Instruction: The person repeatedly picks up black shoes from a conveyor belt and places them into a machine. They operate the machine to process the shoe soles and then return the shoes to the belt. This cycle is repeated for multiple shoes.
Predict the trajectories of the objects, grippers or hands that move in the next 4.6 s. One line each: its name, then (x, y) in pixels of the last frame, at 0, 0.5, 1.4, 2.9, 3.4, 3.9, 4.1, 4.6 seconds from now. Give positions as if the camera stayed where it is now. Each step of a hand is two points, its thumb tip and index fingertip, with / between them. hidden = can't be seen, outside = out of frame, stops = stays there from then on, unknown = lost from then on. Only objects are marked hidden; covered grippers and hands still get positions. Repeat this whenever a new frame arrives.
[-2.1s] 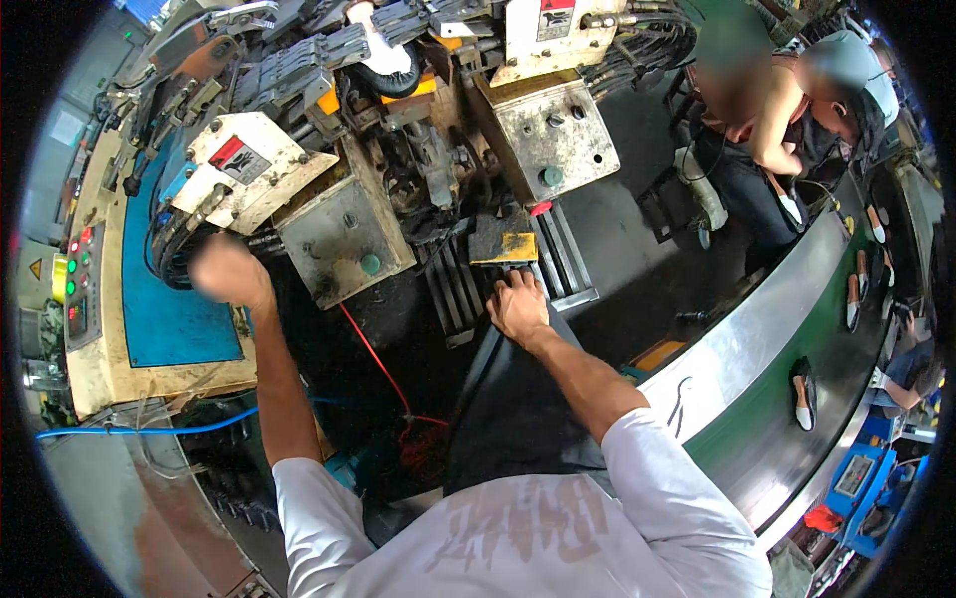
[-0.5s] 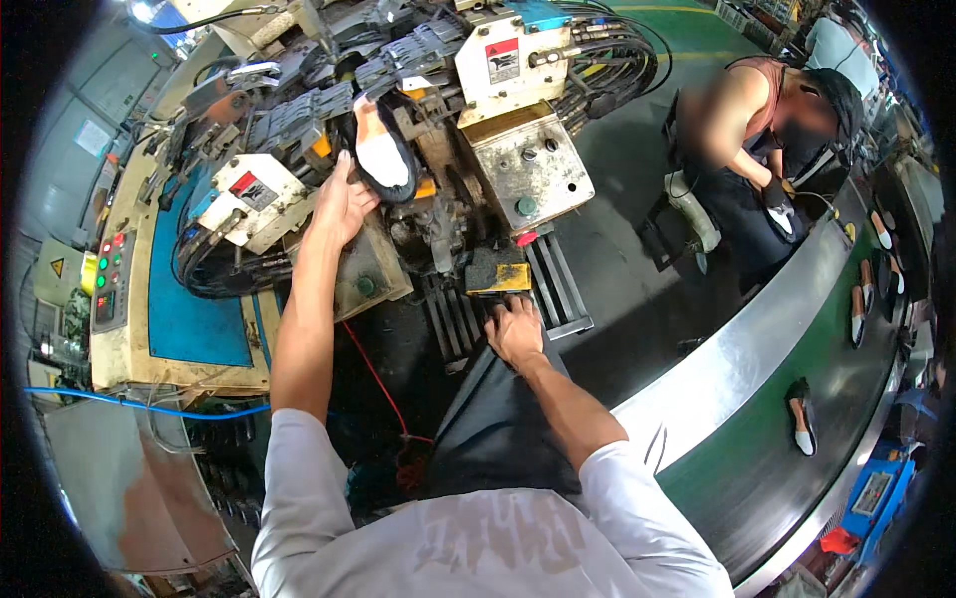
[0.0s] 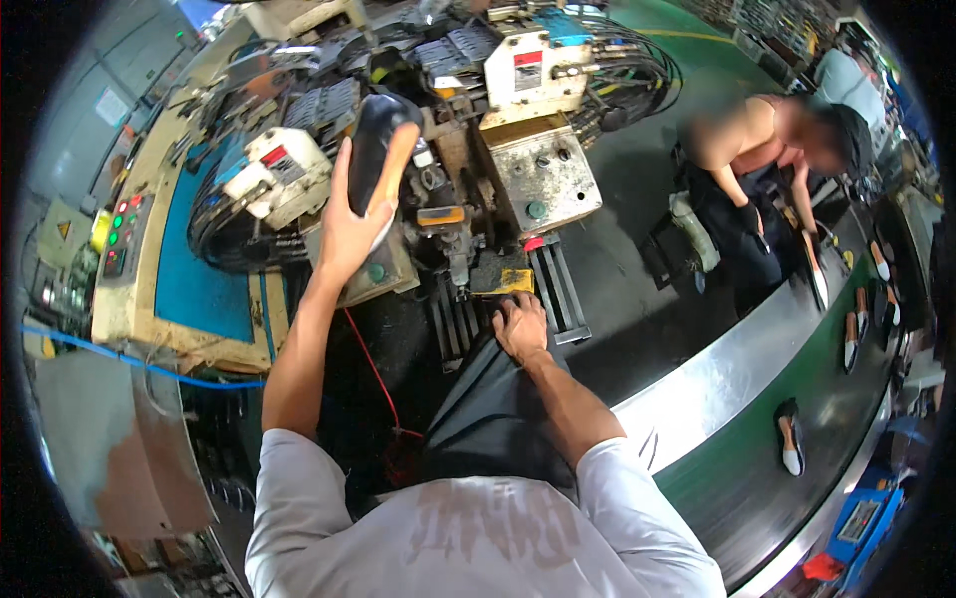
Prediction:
black shoe with tan and white insole: (381, 167) (267, 410) outside hidden hidden hidden hidden hidden
black shoe with tan and white insole: (789, 437) hidden hidden (774, 435) (715, 475) (555, 399) (512, 389) (468, 279)
left hand: (387, 197)/(347, 139) (303, 441)/(239, 422) outside/(359, 592) (380, 369)/(382, 361) (591, 362)/(599, 354) (538, 319)/(541, 311) (492, 328)/(494, 326) (292, 251)/(287, 237)
right hand: (497, 316)/(503, 304) (499, 314)/(501, 292) (486, 322)/(489, 301) (765, 453)/(791, 440) (705, 475)/(729, 475) (550, 430)/(586, 379) (527, 451)/(514, 414) (499, 360)/(470, 313)

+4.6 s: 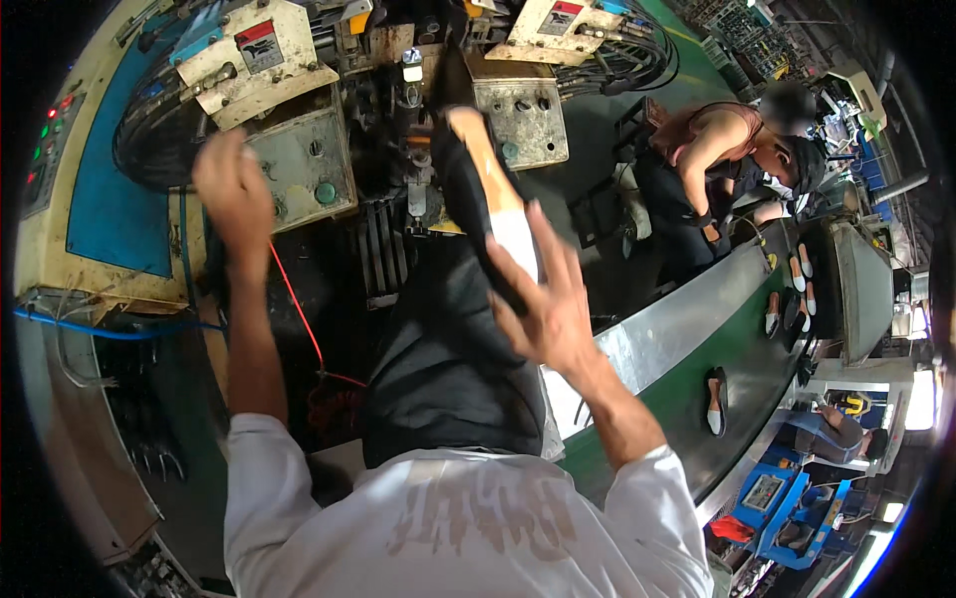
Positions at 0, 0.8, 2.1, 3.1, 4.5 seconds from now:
black shoe with tan and white insole: (490, 206) (418, 71) (444, 110) (444, 110) (396, 11)
left hand: (250, 154)/(246, 134) (206, 126)/(212, 115) (200, 125)/(208, 116) (187, 130)/(198, 122) (192, 138)/(200, 133)
right hand: (498, 298)/(485, 244) (402, 98)/(456, 57) (415, 232)/(436, 216) (414, 181)/(417, 168) (392, 23)/outside

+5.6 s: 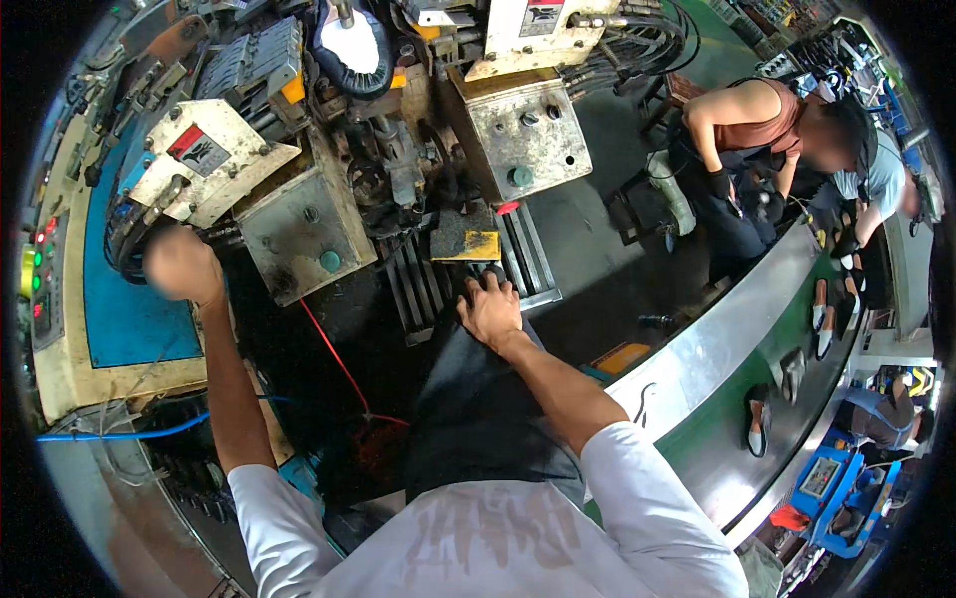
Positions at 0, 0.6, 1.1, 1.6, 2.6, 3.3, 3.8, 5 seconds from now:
black shoe with tan and white insole: (353, 40) (353, 40) (353, 40) (353, 40) (353, 40) (381, 101) (383, 159) outside
left hand: (182, 234)/(186, 224) (182, 233)/(187, 226) (181, 231)/(187, 227) (182, 234)/(189, 228) (187, 227)/(186, 216) (326, 90)/(352, 107) (365, 149)/(333, 104) outside
right hand: (462, 302)/(472, 282) (454, 300)/(468, 285) (456, 299)/(469, 283) (454, 299)/(470, 285) (462, 298)/(476, 281) (480, 298)/(491, 285) (482, 295)/(491, 275) (469, 276)/(474, 250)

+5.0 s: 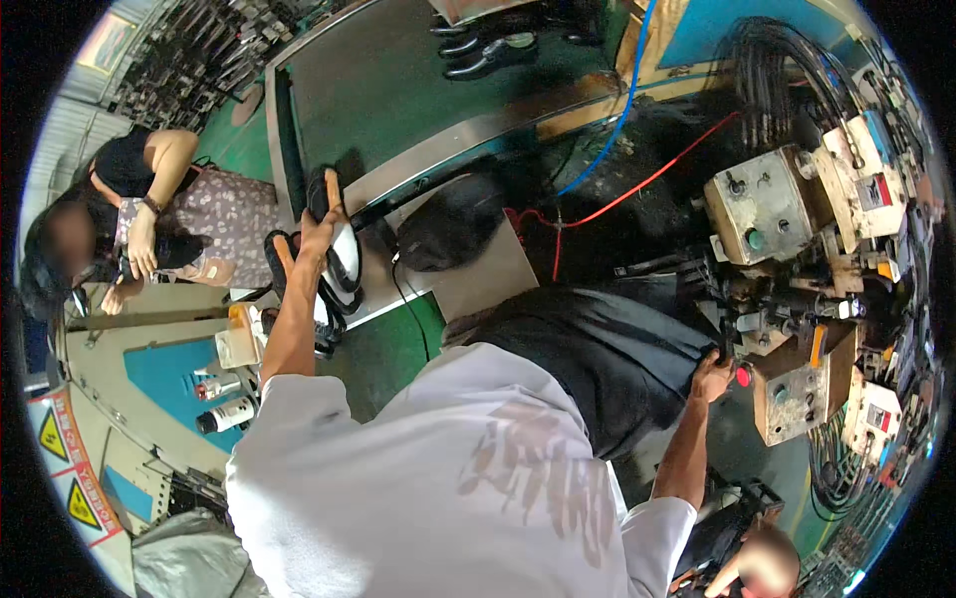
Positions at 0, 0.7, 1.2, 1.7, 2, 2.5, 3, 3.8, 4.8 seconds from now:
black shoe with tan and white insole: (507, 595) (507, 595) (492, 580) (497, 556) (543, 528) (674, 417) (662, 409) (667, 424) (860, 335)
left hand: (338, 207)/(307, 205) (670, 280)/(684, 275) (671, 423)/(676, 427) (677, 424)/(680, 423) (655, 513)/(664, 522) (733, 403)/(740, 409) (718, 402)/(725, 400) (710, 407)/(718, 387) (819, 147)/(833, 149)
right hand: (715, 350)/(727, 353) (636, 450)/(643, 451) (459, 575)/(474, 597) (499, 548)/(485, 569) (544, 521)/(535, 534) (648, 414)/(674, 424) (662, 416)/(671, 427) (683, 421)/(702, 431) (817, 338)/(858, 327)

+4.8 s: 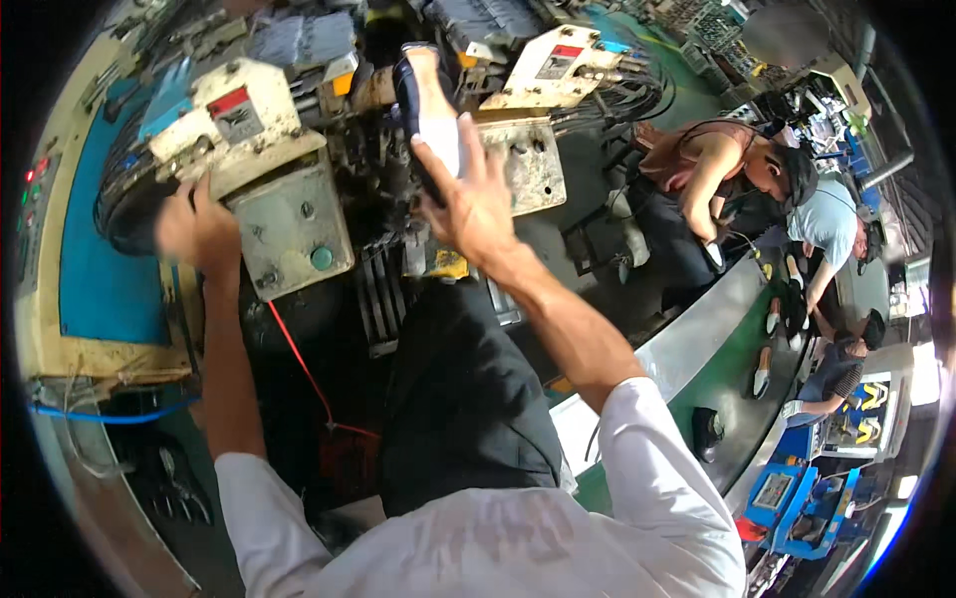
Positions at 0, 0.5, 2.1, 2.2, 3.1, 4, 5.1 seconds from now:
black shoe with tan and white insole: (430, 123) (410, 118) (406, 56) stops
left hand: (209, 183)/(209, 161) (207, 197)/(210, 185) (178, 202)/(186, 194) (179, 200)/(188, 192) (174, 203)/(180, 195) (177, 198)/(184, 193) (181, 196)/(187, 192)
right hand: (428, 203)/(415, 139) (411, 198)/(391, 154) (396, 176)/(396, 132) (408, 214)/(408, 173) (429, 317)/(437, 308) (434, 315)/(443, 307) (439, 316)/(446, 306)

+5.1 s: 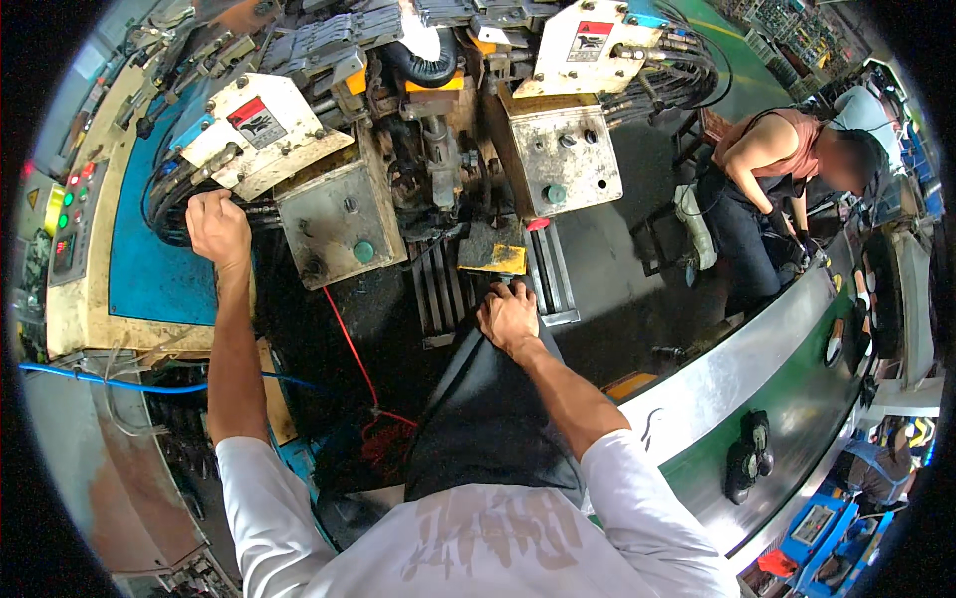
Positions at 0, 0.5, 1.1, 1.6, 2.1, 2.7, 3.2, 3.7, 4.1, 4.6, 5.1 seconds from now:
black shoe with tan and white insole: (420, 40) (420, 40) (440, 132) (507, 340) (403, 460) (331, 586) (390, 593) hidden hidden hidden hidden
glossy black leather shoe: (741, 471) (741, 471) (741, 471) (741, 471) (741, 471) (741, 471) (741, 471) (741, 471) (722, 476) (678, 501) (612, 432)
left hand: (219, 197)/(225, 193) (242, 195)/(240, 172) (414, 92)/(432, 107) (501, 322)/(488, 251) (386, 465)/(380, 409) (336, 580)/(325, 587) (355, 580)/(349, 587) (494, 393)/(506, 364) (524, 398)/(544, 371) (563, 408)/(579, 388) (629, 380)/(643, 351)
right hand: (482, 312)/(492, 302) (482, 309)/(491, 298) (492, 313)/(497, 300) (564, 243)/(556, 192) (416, 369)/(410, 312) (475, 342)/(468, 334) (474, 354)/(466, 345) (666, 420)/(678, 405) (716, 492)/(740, 486) (691, 496)/(683, 500) (630, 389)/(600, 371)

